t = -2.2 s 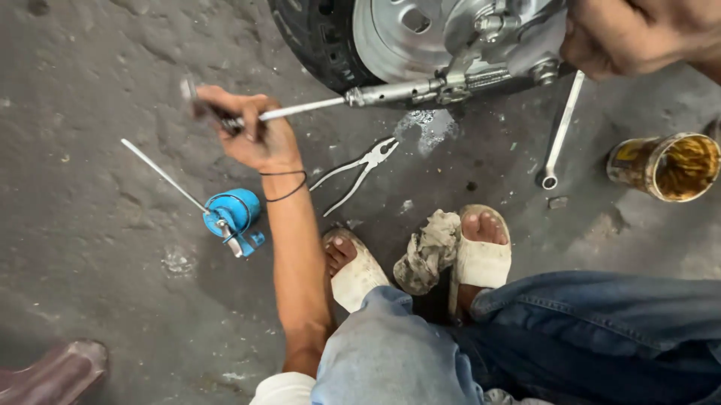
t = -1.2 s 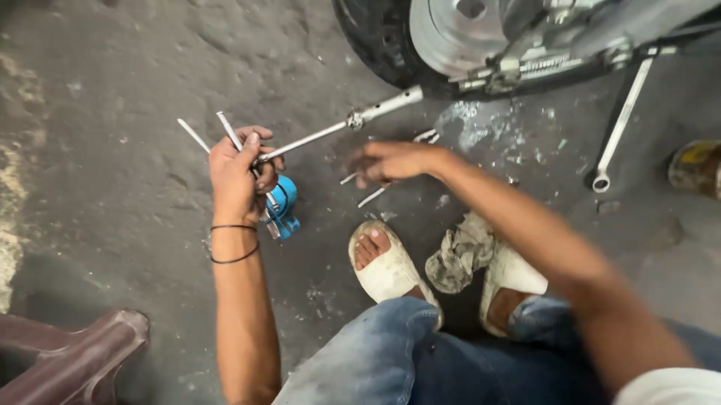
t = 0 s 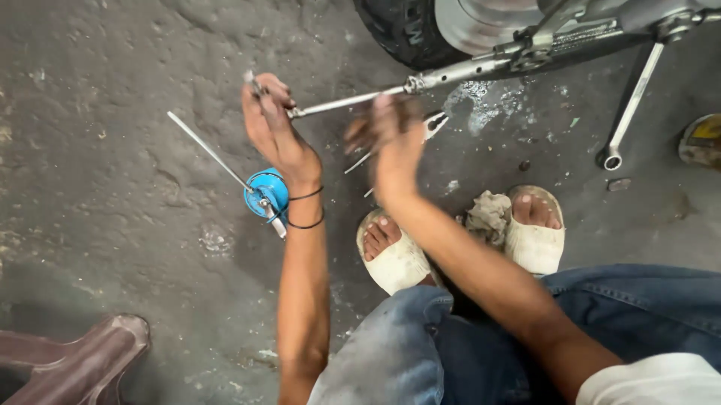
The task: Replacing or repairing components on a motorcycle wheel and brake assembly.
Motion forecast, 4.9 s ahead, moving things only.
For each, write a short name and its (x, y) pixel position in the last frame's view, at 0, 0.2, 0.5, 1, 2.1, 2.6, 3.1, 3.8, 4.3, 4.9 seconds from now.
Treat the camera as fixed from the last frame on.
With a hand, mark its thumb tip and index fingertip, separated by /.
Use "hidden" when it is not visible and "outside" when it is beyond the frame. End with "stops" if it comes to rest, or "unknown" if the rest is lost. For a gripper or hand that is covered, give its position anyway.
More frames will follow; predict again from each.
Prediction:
silver T-handle socket wrench: (385, 94) (401, 82) (400, 92) (397, 93) (398, 84) (396, 86) (395, 82) (384, 87) (388, 79) (377, 90)
left hand: (266, 93)/(288, 98) (278, 175)/(309, 154) (203, 84)/(270, 65) (209, 95)/(267, 90) (251, 124)/(291, 121) (202, 70)/(271, 76) (216, 85)/(246, 89) (200, 64)/(273, 66) (213, 102)/(270, 116) (221, 119)/(272, 126)
right hand: (384, 96)/(371, 103) (342, 87)/(321, 95) (345, 99)/(328, 104) (343, 92)/(340, 92) (358, 81)/(358, 75) (357, 84)/(357, 75) (359, 79)/(359, 68) (354, 82)/(354, 69) (358, 72)/(359, 56) (357, 77)/(353, 60)

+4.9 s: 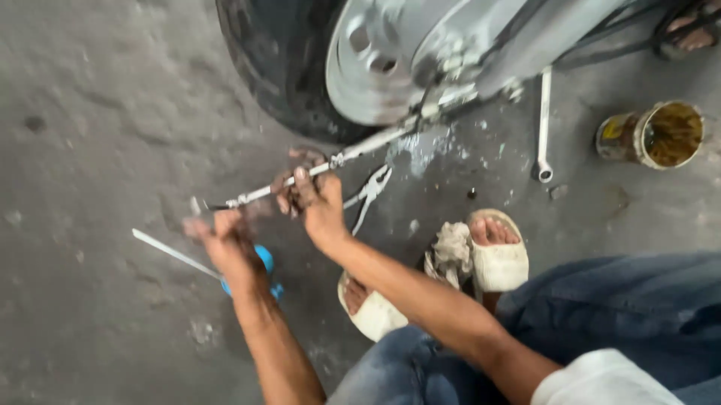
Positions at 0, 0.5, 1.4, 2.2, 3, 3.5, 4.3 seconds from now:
left hand: (195, 228)/(242, 220) (143, 194)/(208, 194) (172, 244)/(218, 223) (180, 255)/(230, 240) (189, 240)/(238, 220) (188, 207)/(211, 198) (179, 211)/(224, 199)
right hand: (299, 165)/(294, 150) (308, 162)/(299, 150) (306, 158)/(294, 154) (305, 157)/(294, 153) (310, 151)/(296, 149) (311, 153)/(295, 153) (316, 150)/(300, 150)

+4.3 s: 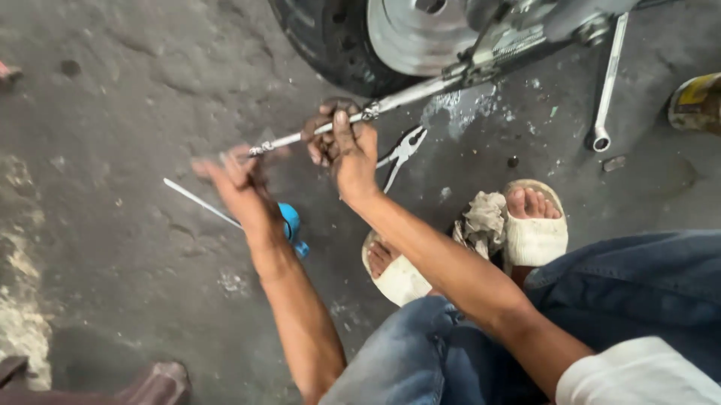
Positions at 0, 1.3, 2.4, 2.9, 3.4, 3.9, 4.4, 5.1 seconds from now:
silver T-handle socket wrench: (355, 118) (351, 118) (359, 110) (357, 115) (358, 114) (364, 112) (362, 117) (371, 108)
left hand: (200, 167)/(246, 158) (210, 176)/(263, 158) (172, 116)/(243, 114) (186, 135)/(259, 128) (182, 128)/(214, 120) (185, 206)/(242, 169) (233, 202)/(282, 182) (196, 206)/(264, 177)
right hand: (344, 107)/(326, 107) (341, 109)/(323, 109) (346, 106)/(327, 104) (347, 104)/(326, 103) (348, 108)/(328, 106) (351, 105)/(329, 102) (355, 107)/(331, 101) (362, 105)/(338, 98)

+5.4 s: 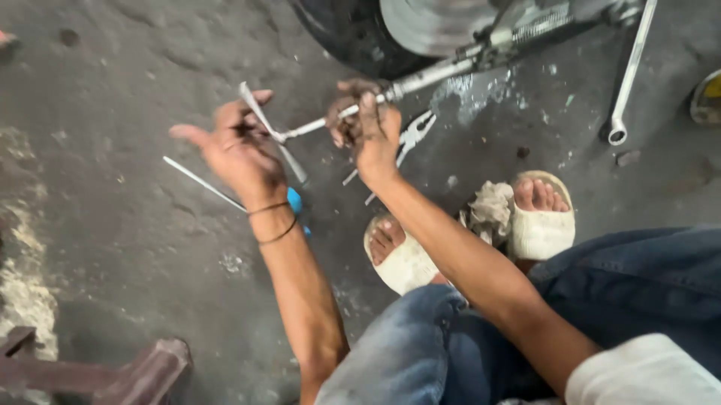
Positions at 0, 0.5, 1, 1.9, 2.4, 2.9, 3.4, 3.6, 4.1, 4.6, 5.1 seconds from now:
silver T-handle socket wrench: (377, 100) (363, 103) (368, 112) (366, 96) (342, 112) (341, 93) (335, 96) (346, 120) (335, 109) (342, 112) (356, 106)
left hand: (196, 136)/(262, 128) (238, 121)/(274, 125) (293, 141)/(285, 125) (282, 113)/(287, 110) (209, 106)/(228, 101) (217, 117)/(215, 106) (195, 144)/(187, 100) (229, 148)/(230, 137) (223, 141)/(221, 116) (235, 138)/(239, 125) (214, 155)/(244, 140)
right hand: (366, 93)/(341, 88) (372, 110)/(356, 111) (426, 94)/(417, 84) (386, 88)/(377, 102) (421, 93)/(401, 106) outside outside outside (613, 19)/(584, 4) (350, 123)/(347, 109) (313, 124)/(301, 119)

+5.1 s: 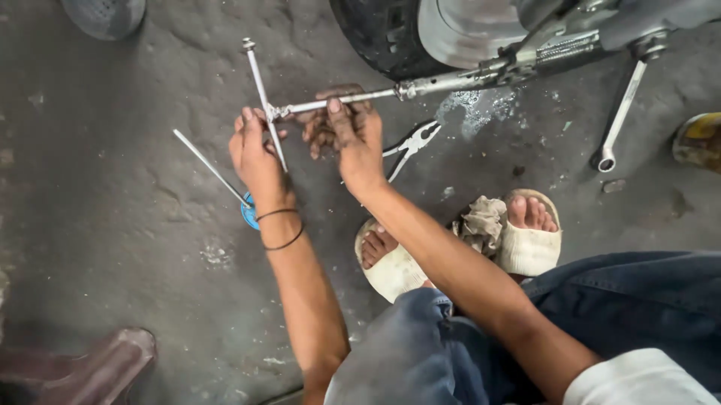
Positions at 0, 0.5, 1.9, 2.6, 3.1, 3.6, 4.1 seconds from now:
silver T-handle socket wrench: (379, 94) (397, 107) (391, 110) (384, 107) (382, 112) (389, 103) (388, 105)
left hand: (231, 121)/(262, 113) (258, 105)/(276, 107) (237, 117)/(279, 112) (202, 95)/(272, 105) (239, 89)/(274, 93) (270, 100)/(274, 110) (248, 132)/(277, 136)
right hand: (337, 102)/(325, 98) (347, 114)/(340, 114) (341, 104)/(353, 98) (341, 103)/(353, 96) (337, 108)/(348, 103) (345, 95)/(359, 90) (350, 100)/(361, 95)

